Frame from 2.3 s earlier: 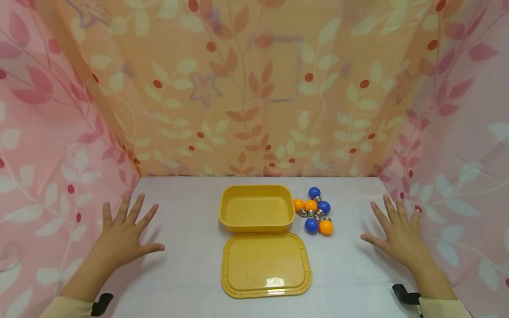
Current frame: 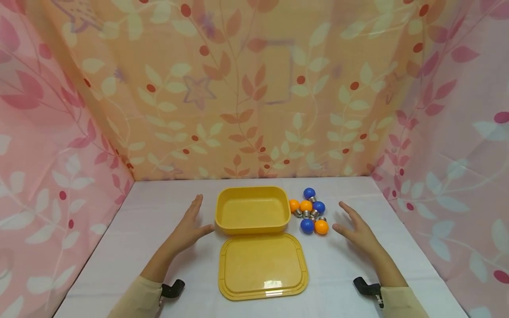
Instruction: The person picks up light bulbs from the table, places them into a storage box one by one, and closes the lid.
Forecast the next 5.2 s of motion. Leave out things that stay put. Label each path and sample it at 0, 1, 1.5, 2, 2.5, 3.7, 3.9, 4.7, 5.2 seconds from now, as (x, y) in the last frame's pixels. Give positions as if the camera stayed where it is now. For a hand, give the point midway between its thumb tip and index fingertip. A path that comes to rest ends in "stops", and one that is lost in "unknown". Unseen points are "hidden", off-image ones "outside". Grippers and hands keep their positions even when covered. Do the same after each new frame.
orange light bulb: (321, 227) (321, 227) (321, 226) (320, 227) (320, 221) (270, 185) (264, 183) (243, 186) (237, 193)
left hand: (206, 211) (220, 216) stops
right hand: (337, 214) (327, 225) (320, 228) (319, 228) (319, 222) (267, 186) (261, 184) (240, 185) (235, 195)

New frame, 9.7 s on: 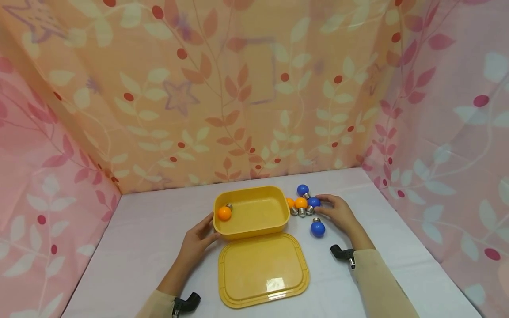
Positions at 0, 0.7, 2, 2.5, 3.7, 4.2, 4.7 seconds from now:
blue light bulb: (313, 203) (314, 197) (291, 177) (271, 176) (264, 194) (265, 200) (268, 208)
right hand: (315, 203) (315, 198) (292, 176) (272, 175) (264, 194) (265, 201) (267, 194)

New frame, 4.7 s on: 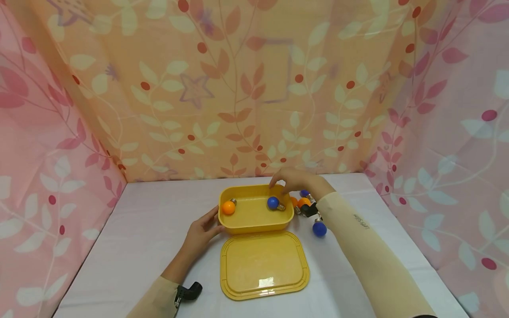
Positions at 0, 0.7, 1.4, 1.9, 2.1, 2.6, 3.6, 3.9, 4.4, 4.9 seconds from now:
blue light bulb: (320, 228) (320, 228) (320, 228) (320, 228) (320, 228) (320, 228) (320, 225) (318, 217) (310, 212) (292, 202)
right hand: (274, 192) (287, 194) (307, 205) (319, 212) (322, 214) (321, 226) (316, 223) (316, 217) (308, 211) (290, 203)

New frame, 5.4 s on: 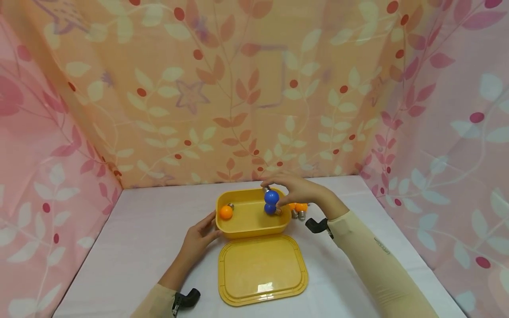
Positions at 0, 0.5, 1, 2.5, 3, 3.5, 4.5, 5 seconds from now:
blue light bulb: (271, 197) (251, 198) (241, 207) (235, 227) stops
right hand: (267, 198) (247, 199) (238, 208) (237, 213) (255, 197) (277, 198) (305, 206) (305, 208)

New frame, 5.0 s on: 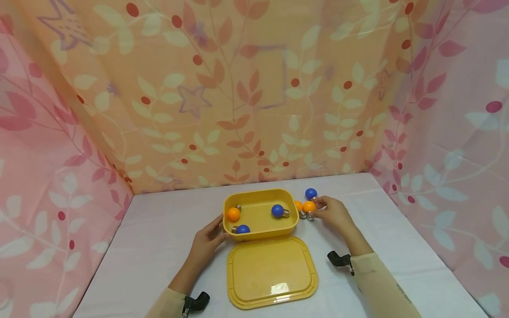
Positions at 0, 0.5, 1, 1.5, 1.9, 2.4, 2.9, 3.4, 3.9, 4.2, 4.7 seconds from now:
orange light bulb: (309, 208) (310, 206) (310, 206) (313, 199) (311, 193) (296, 179) (276, 179) (271, 189) (274, 197) (272, 200) (274, 203)
right hand: (312, 208) (310, 209) (313, 210) (317, 202) (313, 195) (298, 181) (279, 178) (273, 188) (276, 196) (273, 198) (279, 191)

